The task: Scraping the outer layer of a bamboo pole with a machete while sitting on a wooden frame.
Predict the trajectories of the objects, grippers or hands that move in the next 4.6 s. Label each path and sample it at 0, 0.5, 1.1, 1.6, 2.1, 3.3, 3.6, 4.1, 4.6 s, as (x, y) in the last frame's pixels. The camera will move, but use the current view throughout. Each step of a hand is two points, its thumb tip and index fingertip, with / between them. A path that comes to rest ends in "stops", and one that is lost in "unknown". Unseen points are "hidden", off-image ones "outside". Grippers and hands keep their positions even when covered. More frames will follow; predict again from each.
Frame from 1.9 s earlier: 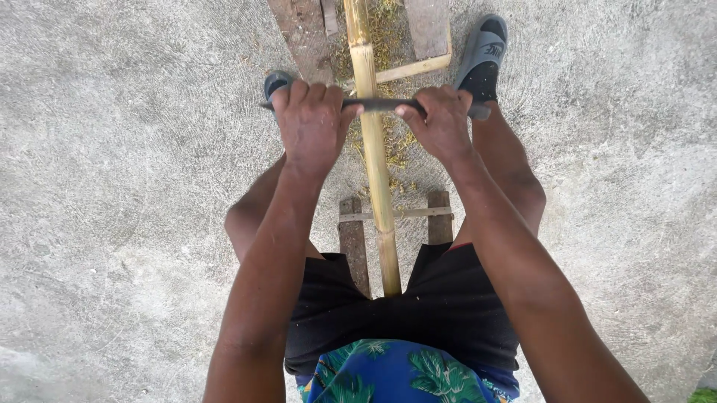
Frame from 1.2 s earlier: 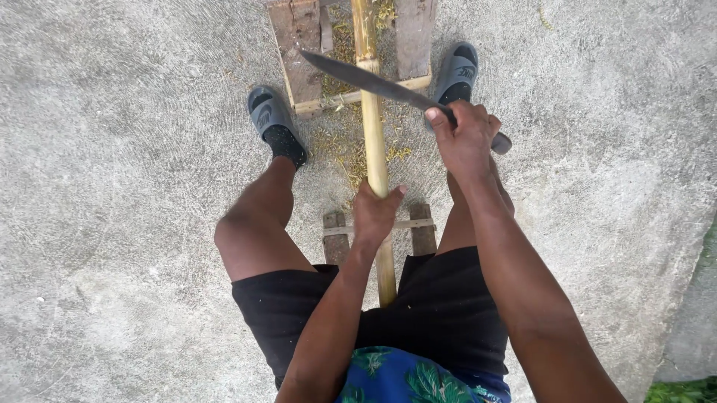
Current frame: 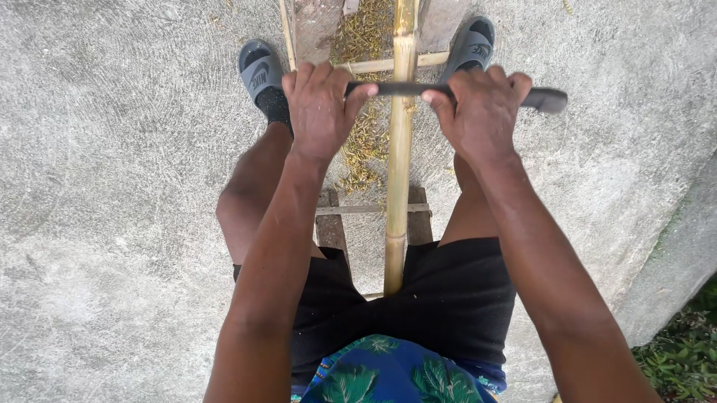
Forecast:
dark machete: (421, 90) (428, 53) (434, 55) (437, 45) (428, 53) (416, 56) (413, 132) (416, 116) (412, 39)
left hand: (377, 91)/(348, 93) (381, 57)/(352, 55) (387, 53)/(356, 51) (380, 61)/(356, 65) (388, 55)/(353, 49) (383, 55)/(345, 50) (379, 135)/(346, 134) (375, 117)/(343, 120) (382, 44)/(342, 35)
right hand: (424, 92)/(450, 103) (438, 59)/(467, 65) (446, 54)/(473, 62) (443, 61)/(471, 60) (435, 58)/(462, 64) (427, 64)/(450, 75) (420, 136)/(444, 137) (423, 118)/(447, 127) (432, 51)/(449, 61)

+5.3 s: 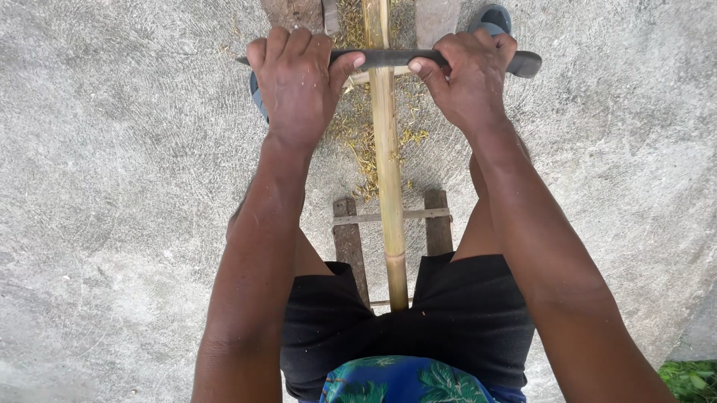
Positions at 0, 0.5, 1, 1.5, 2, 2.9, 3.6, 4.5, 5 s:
dark machete: (390, 57) (405, 157) (402, 56) (403, 98) (420, 116) (402, 60) (410, 120) (413, 146) (406, 122)
left hand: (365, 61)/(328, 59) (373, 161)/(343, 162) (363, 63)/(330, 57) (369, 101)/(339, 105) (412, 206)/(363, 173) (350, 79)/(323, 51) (351, 126)/(335, 127) (359, 146)/(341, 146) (358, 127)/(337, 123)
right hand: (412, 66)/(437, 76) (416, 156)/(440, 158) (413, 65)/(444, 66) (416, 98)/(442, 112) (441, 135)/(460, 153) (403, 67)/(438, 66) (406, 125)/(445, 127) (416, 140)/(452, 152) (412, 127)/(445, 133)

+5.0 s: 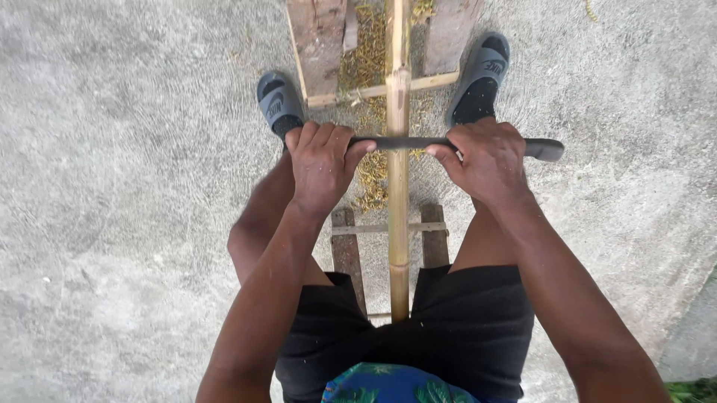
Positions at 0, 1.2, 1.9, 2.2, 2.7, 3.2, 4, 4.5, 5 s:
dark machete: (421, 142) (427, 84) (423, 130) (430, 120) (422, 162) (408, 221) (405, 125) (399, 99) (391, 97)
left hand: (375, 145)/(351, 138) (367, 87)/(345, 89) (374, 126)/(352, 121) (375, 124)/(351, 118) (374, 168)/(352, 167) (348, 218)/(340, 218) (340, 119)/(319, 129) (330, 91)/(311, 90) (324, 84)/(306, 85)
right hand: (426, 147)/(458, 154) (424, 88)/(459, 99) (430, 134)/(465, 145) (434, 120)/(467, 132) (428, 169)/(459, 179) (451, 219)/(463, 208) (446, 100)/(468, 122) (449, 84)/(462, 102) (439, 94)/(450, 116)

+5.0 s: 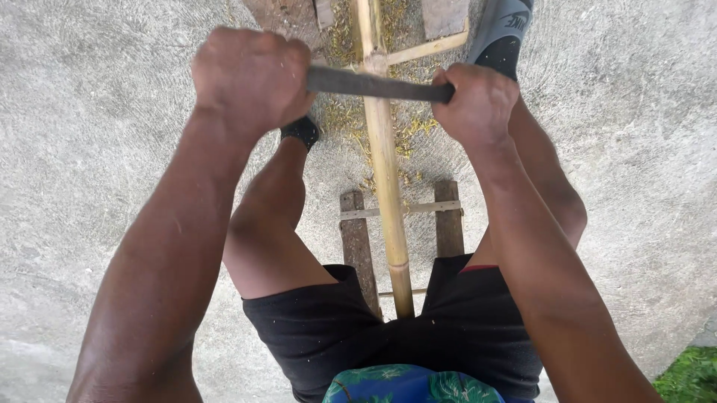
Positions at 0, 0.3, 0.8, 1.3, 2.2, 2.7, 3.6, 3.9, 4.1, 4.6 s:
dark machete: (381, 87) (378, 153) (380, 141) (374, 59) (365, 127) (368, 60) (363, 87) (366, 114) (365, 104) (369, 67)
bamboo pole: (380, 125) (380, 125) (380, 125) (380, 125) (388, 117) (392, 116) (397, 114) stops
left hand: (303, 83)/(284, 86) (304, 131)/(281, 141) (308, 123)/(286, 130) (362, 153)/(330, 101) (405, 186)/(393, 181) (406, 188)/(391, 176) (413, 183)/(397, 181) stops
right hand: (438, 76)/(452, 101) (433, 135)/(440, 151) (432, 133)/(442, 151) (425, 100)/(449, 107) (401, 133)/(436, 135) (411, 122)/(443, 123) (403, 140)/(432, 137) (403, 151)/(434, 143) (418, 112)/(435, 128) (407, 121)/(434, 128)

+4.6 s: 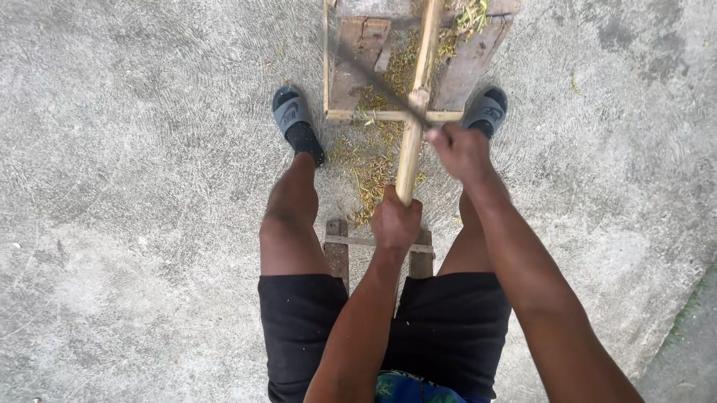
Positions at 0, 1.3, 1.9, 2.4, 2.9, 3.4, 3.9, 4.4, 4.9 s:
dark machete: (397, 100) (404, 94) (389, 135) (381, 155) (408, 85) (377, 159) (404, 77) (385, 128) (377, 143)
bamboo pole: (411, 143) (404, 143) (403, 148) (404, 141) (406, 141) (406, 140) (404, 136) (396, 127) (403, 138)
right hand: (419, 147)/(436, 159) (425, 138)/(435, 152) (416, 157)/(439, 164) (413, 155)/(433, 159) (424, 127)/(444, 137) (412, 153)/(435, 158) (428, 114)/(442, 132) (410, 152)/(433, 156) (409, 155)/(431, 163)

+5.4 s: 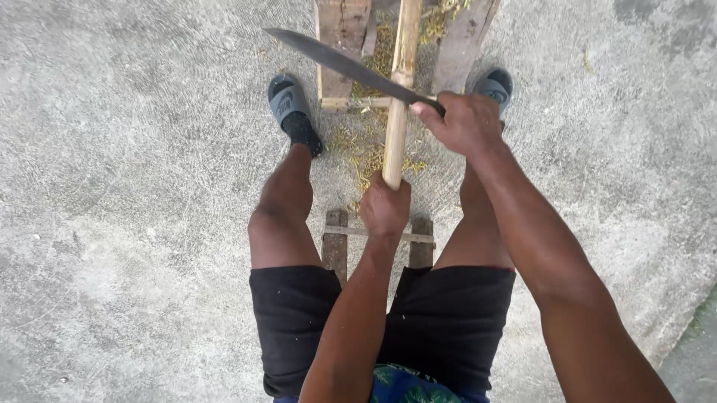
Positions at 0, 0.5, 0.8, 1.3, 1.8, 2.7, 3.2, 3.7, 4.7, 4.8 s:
dark machete: (381, 84) (371, 152) (375, 162) (400, 71) (387, 114) (388, 111) (379, 131) (407, 68) (417, 78) (371, 143)
left hand: (402, 176)/(390, 178) (405, 180)/(394, 180) (405, 184)/(395, 178) (410, 185)/(397, 180) stops
right hand: (409, 122)/(437, 134) (400, 144)/(428, 146) (405, 152)/(434, 157) (420, 114)/(437, 129) (415, 141)/(437, 148) (415, 135)/(437, 142) (413, 135)/(432, 143) (427, 117)/(441, 131) (428, 115)/(438, 140) (412, 138)/(429, 151)

